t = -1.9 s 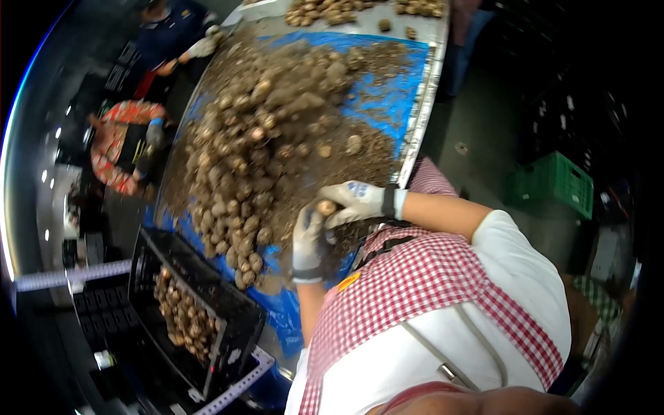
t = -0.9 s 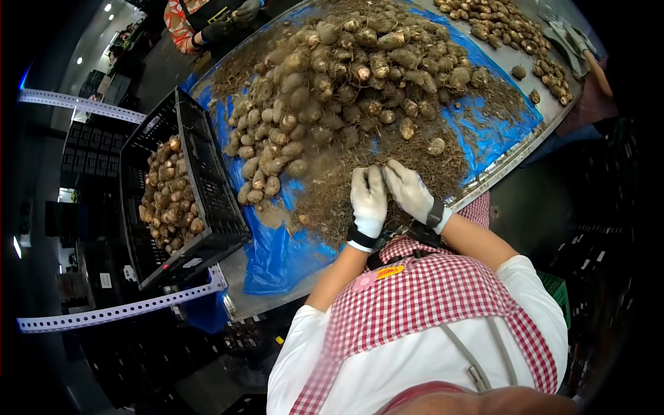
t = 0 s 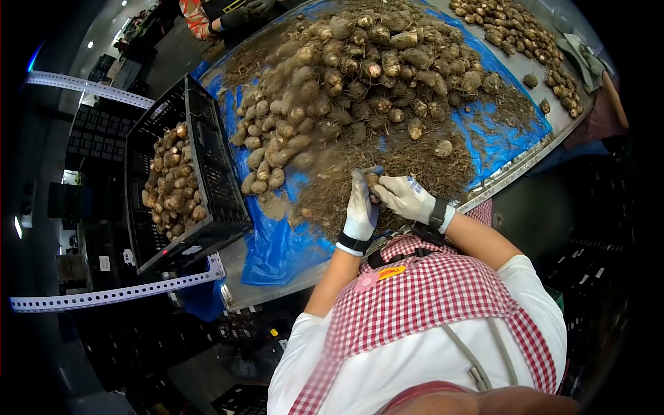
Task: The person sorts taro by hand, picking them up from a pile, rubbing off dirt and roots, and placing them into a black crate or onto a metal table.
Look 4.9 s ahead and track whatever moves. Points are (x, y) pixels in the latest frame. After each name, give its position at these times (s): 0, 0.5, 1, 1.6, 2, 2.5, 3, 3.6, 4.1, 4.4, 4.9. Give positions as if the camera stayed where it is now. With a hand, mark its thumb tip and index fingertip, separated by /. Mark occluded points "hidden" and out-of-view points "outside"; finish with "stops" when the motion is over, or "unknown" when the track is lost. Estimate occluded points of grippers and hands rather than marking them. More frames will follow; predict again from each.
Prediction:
small oblong brown taro: (372, 184) (375, 189) (361, 193) (353, 192) (381, 173) (385, 179) (371, 178) (369, 172) (377, 167) (395, 159) (384, 158)
left hand: (355, 175)/(377, 167) (351, 173)/(380, 173) (349, 173)/(376, 164) (341, 176)/(373, 169) (360, 169)/(384, 173) (380, 164)/(384, 160) (363, 162)/(379, 162) (350, 164)/(365, 163) (363, 159)/(367, 156) (353, 155)/(357, 159) (369, 146)/(380, 149)
right hand: (374, 190)/(383, 195) (376, 194)/(383, 190) (383, 178)/(386, 172) (391, 167)/(394, 162) (380, 184)/(387, 175) (389, 157)/(389, 180) (379, 191)/(385, 195) (373, 204)/(385, 202) (386, 179)/(403, 163) (397, 151)/(387, 165) (399, 156)/(398, 179)

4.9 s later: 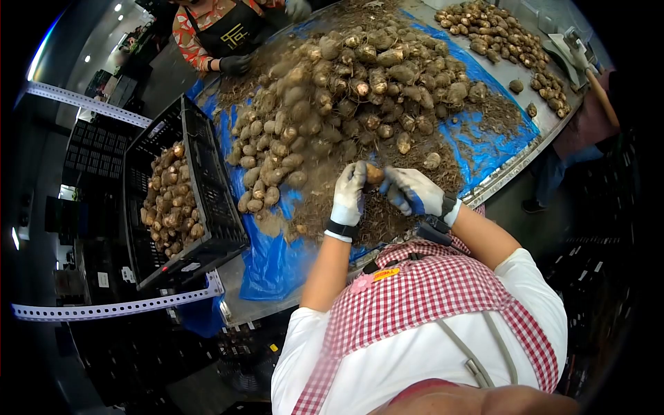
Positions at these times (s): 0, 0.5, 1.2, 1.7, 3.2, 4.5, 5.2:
small oblong brown taro: (373, 173) (398, 145) hidden hidden hidden hidden hidden
round brown taro with pale tip: hidden hidden (312, 56) (343, 178) hidden (364, 185) (365, 186)
left hand: (359, 162)/(369, 165) (377, 149)/(379, 162) (324, 53)/(318, 51) (323, 157)/(350, 171) (337, 151)/(340, 149) (349, 165)/(367, 185) (352, 178)/(360, 160)
right hand: (387, 170)/(388, 192) (397, 153)/(400, 149) (401, 71)/(397, 72) (349, 174)/(341, 152) (351, 153)/(356, 150) (366, 177)/(363, 168) (374, 179)/(383, 182)

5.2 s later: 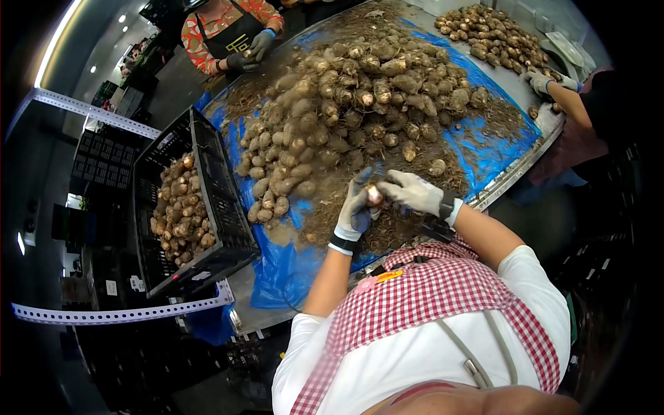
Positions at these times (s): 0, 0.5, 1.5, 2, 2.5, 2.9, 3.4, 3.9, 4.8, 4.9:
round brown taro with pale tip: (372, 194) (369, 188) (380, 196) (382, 198) (380, 199) (379, 200) (385, 197) (383, 182) (385, 200) (383, 198)
left hand: (360, 186)/(367, 169) (353, 187)/(368, 171) (363, 188)/(386, 186) (392, 206)/(393, 187) (394, 215)/(394, 203) (392, 209)/(387, 193) (371, 192)/(386, 191) (364, 185)/(381, 178) (374, 195)/(379, 189) (367, 194)/(376, 189)
right hand: (381, 187)/(390, 189) (383, 180)/(386, 166) (391, 174)/(391, 164) (384, 197)/(387, 188) (385, 211)/(378, 207) (383, 191)/(382, 176) (385, 186)/(385, 178) (389, 167)/(394, 164) (388, 183)/(395, 180) (391, 189)/(396, 184)

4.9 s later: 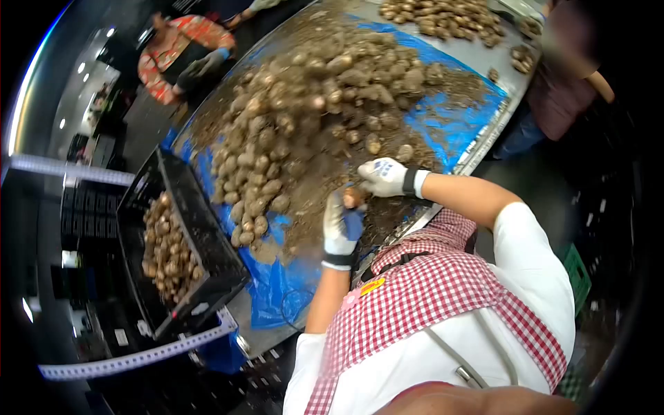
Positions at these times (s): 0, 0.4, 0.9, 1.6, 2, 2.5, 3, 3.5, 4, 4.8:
round brown taro with pale tip: (353, 197) (347, 200) (340, 204) (339, 202) (335, 200) (337, 199) (348, 200) (349, 198) (346, 199) (342, 202)
left hand: (335, 197)/(344, 190) (332, 191)/(348, 187) (318, 195)/(344, 190) (320, 193)/(344, 185) (318, 191)/(341, 186) (322, 191)/(348, 189) (332, 190)/(355, 187) (332, 186)/(355, 183) (328, 187)/(352, 185) (322, 190)/(346, 188)
right hand: (359, 187)/(364, 181) (350, 209)/(354, 199) (357, 189)/(351, 181) (359, 179)/(368, 167) (378, 207)/(380, 195) (394, 203)/(397, 189) (386, 179)/(389, 168) (362, 143)/(363, 145) (365, 135)/(362, 133) (380, 136)/(375, 132)

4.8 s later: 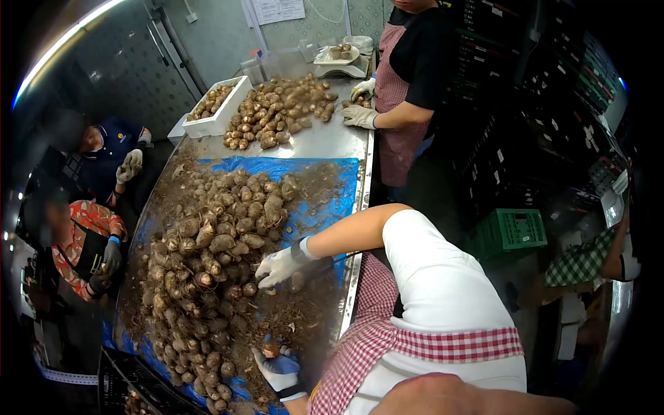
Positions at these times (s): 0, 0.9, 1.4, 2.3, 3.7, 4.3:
left hand: (249, 350)/(267, 337) (250, 349)/(266, 335) (287, 316)/(292, 305) (281, 344)/(265, 327) (261, 356)/(265, 338) (257, 356)/(265, 336)
right hand: (265, 288)/(262, 281) (264, 310)/(271, 305) (277, 349)/(275, 334) (277, 326)/(282, 318) (269, 322)/(275, 315) (270, 340)/(276, 334)

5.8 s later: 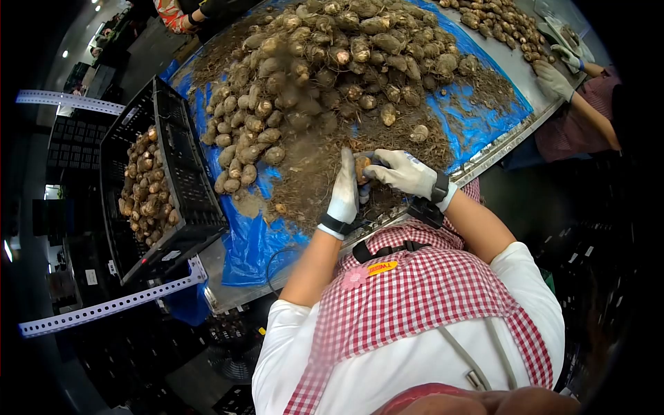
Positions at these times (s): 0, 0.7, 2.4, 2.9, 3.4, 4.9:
left hand: (344, 150)/(372, 162) (346, 149)/(370, 162) (331, 127)/(343, 141) (332, 138)/(345, 153) (329, 143)/(334, 147) (327, 152)/(347, 157)
right hand: (366, 171)/(375, 169) (372, 167)/(379, 167) (343, 149)/(355, 143) (340, 150)/(345, 146) (340, 144)/(343, 143) (344, 171)/(353, 164)

